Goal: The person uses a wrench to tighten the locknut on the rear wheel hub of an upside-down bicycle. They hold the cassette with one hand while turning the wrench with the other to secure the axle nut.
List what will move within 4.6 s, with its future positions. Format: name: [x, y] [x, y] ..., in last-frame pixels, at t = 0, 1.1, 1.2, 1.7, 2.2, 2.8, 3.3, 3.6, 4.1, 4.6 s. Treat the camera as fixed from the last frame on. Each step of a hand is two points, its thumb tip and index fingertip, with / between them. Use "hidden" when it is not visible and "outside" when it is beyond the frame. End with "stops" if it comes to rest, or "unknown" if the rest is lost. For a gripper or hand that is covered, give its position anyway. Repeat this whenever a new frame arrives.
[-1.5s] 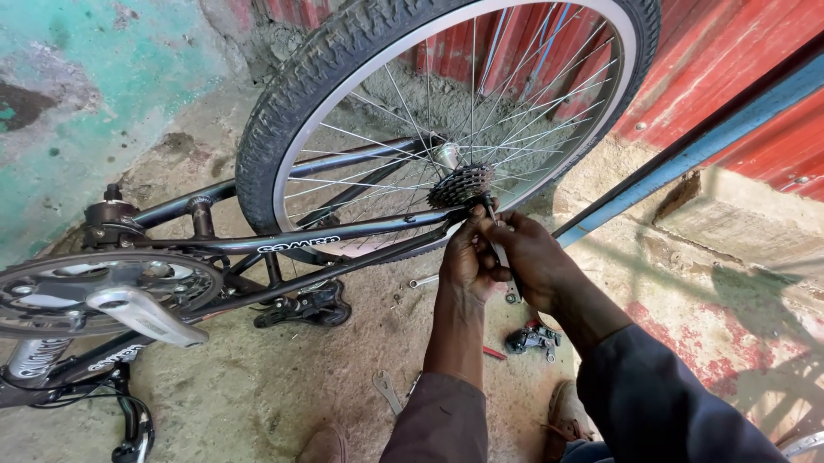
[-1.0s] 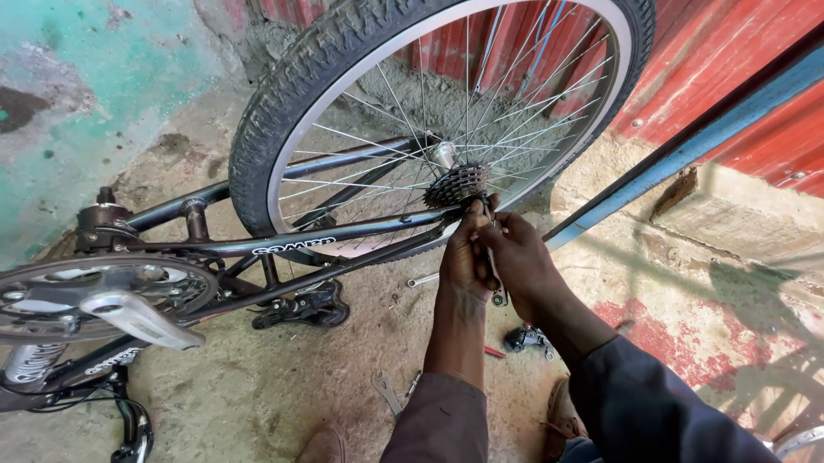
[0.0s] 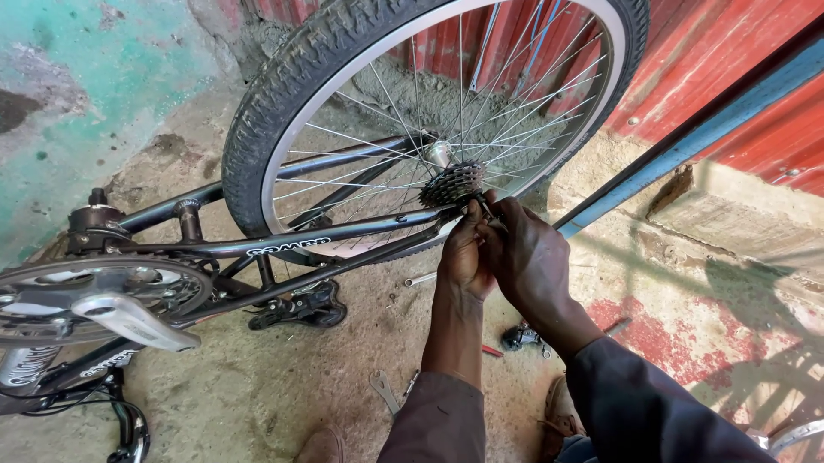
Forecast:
mint-green and silver multi-tool wrench: [493, 224] [502, 251] [511, 266] [479, 252] [528, 314] [572, 382] [560, 381] [553, 381] [541, 380] [486, 295]
crumpled white rag: hidden hidden hidden hidden hidden outside outside outside [745, 382] [683, 381]
small dark metal nut: [483, 201] [483, 199] [483, 199] hidden hidden hidden hidden hidden [590, 363] [582, 249]
left hand: [472, 202]/[492, 196] [473, 198]/[482, 218] [473, 203]/[485, 207] [463, 241]/[474, 238] [523, 262]/[529, 267] [620, 364]/[617, 375] [627, 381]/[621, 389] [633, 376]/[624, 387] [584, 360]/[588, 369] [553, 248]/[551, 263]
right hand: [481, 232]/[497, 215] [494, 200]/[483, 226] [485, 204]/[488, 219] [465, 256]/[489, 246] [572, 265]/[556, 261] [632, 371]/[630, 362] [662, 383]/[645, 380] outside [670, 393]/[697, 401] [606, 257]/[608, 248]

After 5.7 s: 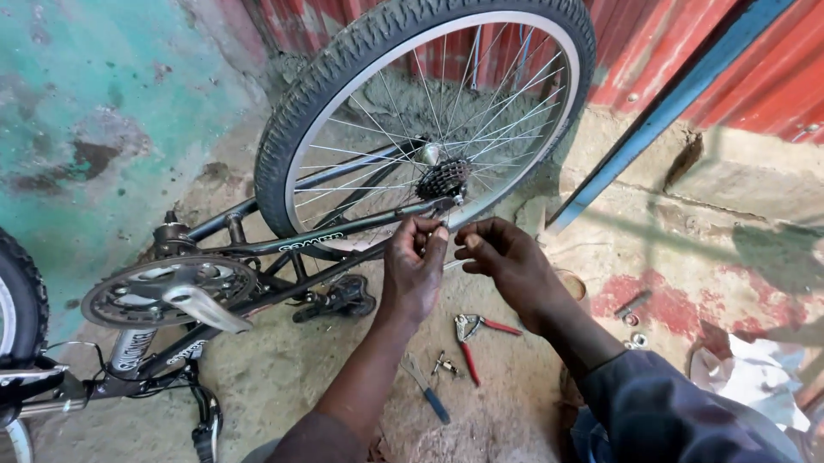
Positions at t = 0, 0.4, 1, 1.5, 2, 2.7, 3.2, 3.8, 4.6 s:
mint-green and silver multi-tool wrench: [456, 270] [431, 264] [432, 254] [433, 245] [458, 240] [495, 250] [494, 232] [492, 211] hidden
small dark metal nut: [440, 224] [438, 221] [435, 217] hidden hidden [475, 199] [475, 199] [478, 190] [479, 189]
left hand: [441, 235]/[442, 234] [420, 232]/[418, 238] [458, 237]/[455, 241] [423, 216]/[426, 220] [442, 212]/[449, 224] [464, 203]/[480, 206] [468, 202]/[477, 215] [468, 198]/[471, 180] [462, 194]/[475, 188]
right hand: [466, 237]/[462, 235] [438, 273]/[432, 243] [453, 237]/[447, 233] [436, 254]/[437, 232] [454, 252]/[457, 232] [484, 218]/[475, 226] [485, 202]/[476, 217] [488, 201]/[481, 214] [484, 199]/[492, 210]

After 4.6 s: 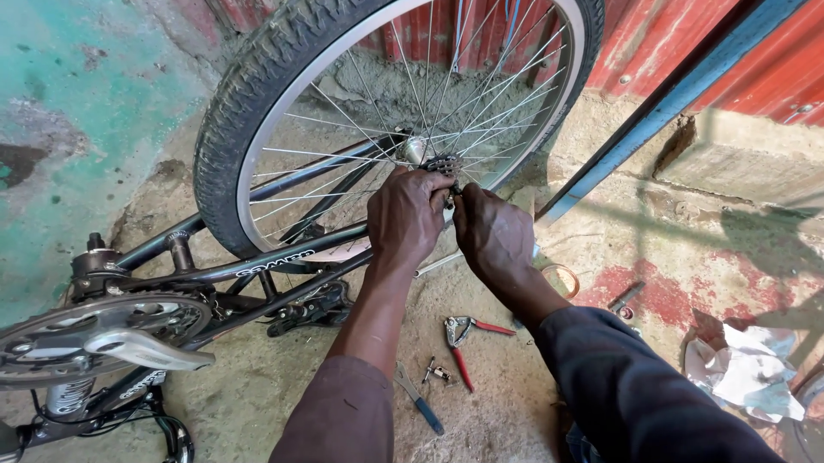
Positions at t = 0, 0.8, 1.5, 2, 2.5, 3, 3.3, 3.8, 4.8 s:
mint-green and silver multi-tool wrench: hidden [465, 248] [472, 248] hidden hidden hidden [540, 228] [539, 221] [484, 240]
left hand: [435, 195]/[450, 188] [435, 194]/[448, 185] [442, 194]/[457, 186] [446, 195]/[458, 182] [444, 198]/[458, 185] [446, 198]/[460, 187] [446, 198]/[459, 186] [441, 192]/[455, 172] [437, 192]/[449, 180]
right hand: [460, 201]/[469, 211] [461, 192]/[453, 201] [467, 199]/[461, 208] [476, 206]/[466, 224] [468, 207]/[480, 217] [464, 206]/[477, 215] [464, 211]/[472, 207] [473, 201]/[469, 183] [461, 188]/[450, 212]

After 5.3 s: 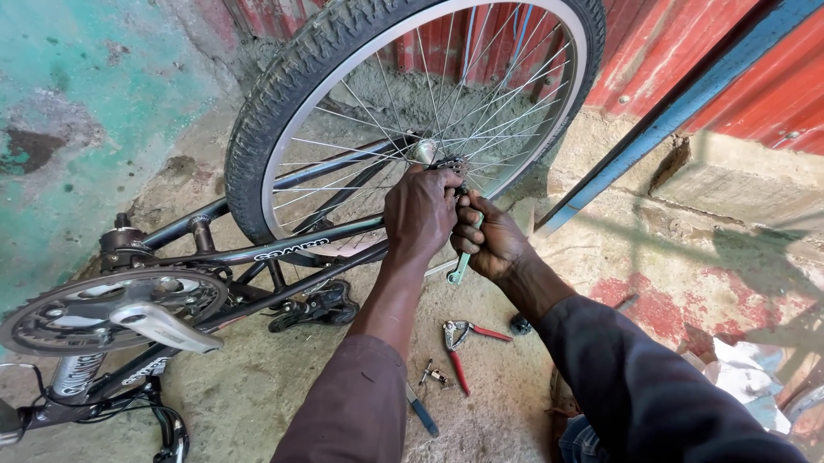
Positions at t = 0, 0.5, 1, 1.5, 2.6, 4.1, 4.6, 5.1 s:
mint-green and silver multi-tool wrench: [466, 250] [469, 245] [480, 254] [462, 216] [469, 239] [469, 245] [466, 245] [473, 241]
left hand: [446, 195]/[459, 185] [457, 195]/[455, 186] [438, 221]/[452, 225] [454, 205]/[463, 223] [444, 187]/[449, 181] [446, 193]/[452, 181] [447, 195]/[454, 183] [452, 198]/[457, 183]
right hand: [473, 192]/[467, 199] [473, 202]/[465, 215] [464, 224]/[463, 236] [466, 231]/[475, 229] [469, 197]/[451, 210] [468, 194]/[471, 200] stops

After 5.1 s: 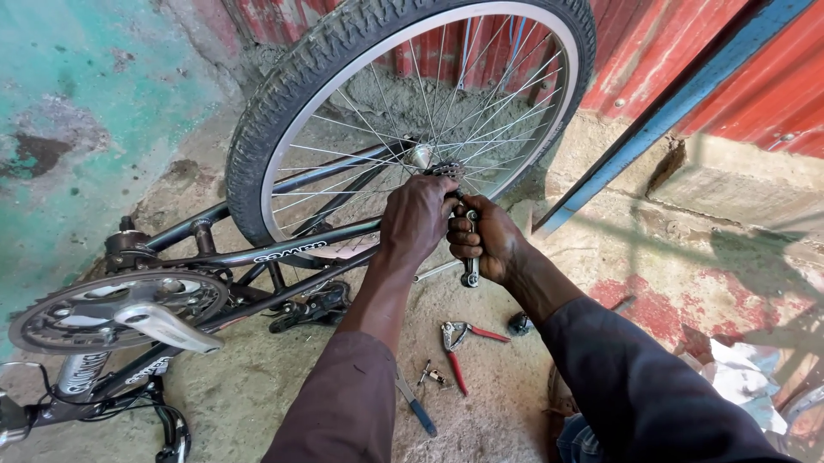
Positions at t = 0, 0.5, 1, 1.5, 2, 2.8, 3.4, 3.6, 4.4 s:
mint-green and silver multi-tool wrench: [471, 244] [483, 248] [469, 211] hidden hidden [459, 253] [468, 253] [466, 250] [452, 216]
right hand: [466, 197]/[464, 209] [491, 201]/[473, 213] [467, 215]/[478, 229] [462, 215]/[478, 229] [459, 210]/[471, 223] [461, 198]/[455, 217] [463, 199]/[459, 219] [466, 197]/[463, 214] [457, 215]/[446, 237]

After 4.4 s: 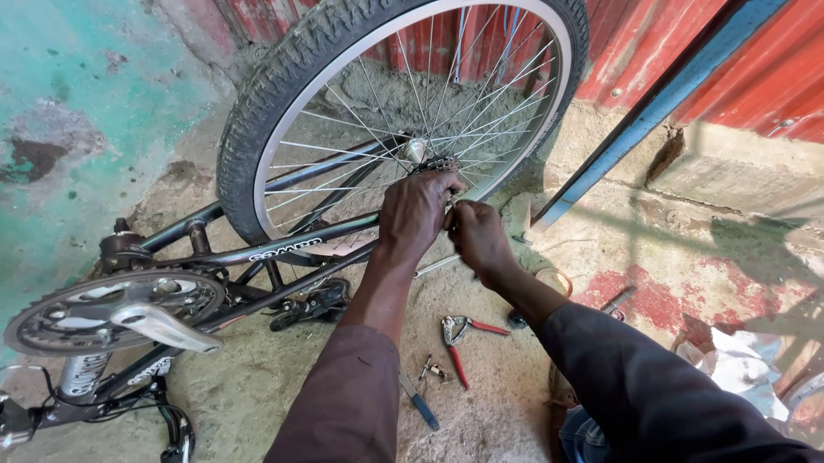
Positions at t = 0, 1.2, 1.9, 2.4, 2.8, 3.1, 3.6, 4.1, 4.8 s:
mint-green and silver multi-tool wrench: [449, 210] hidden [472, 250] [457, 246] [463, 241] [463, 241] hidden hidden hidden
right hand: [455, 209]/[444, 231] [457, 198]/[463, 214] [464, 190]/[452, 216] [465, 189]/[463, 201] [463, 191]/[458, 211] [464, 188]/[454, 214] [463, 195]/[448, 222] [464, 198]/[458, 221] [454, 194]/[461, 215]

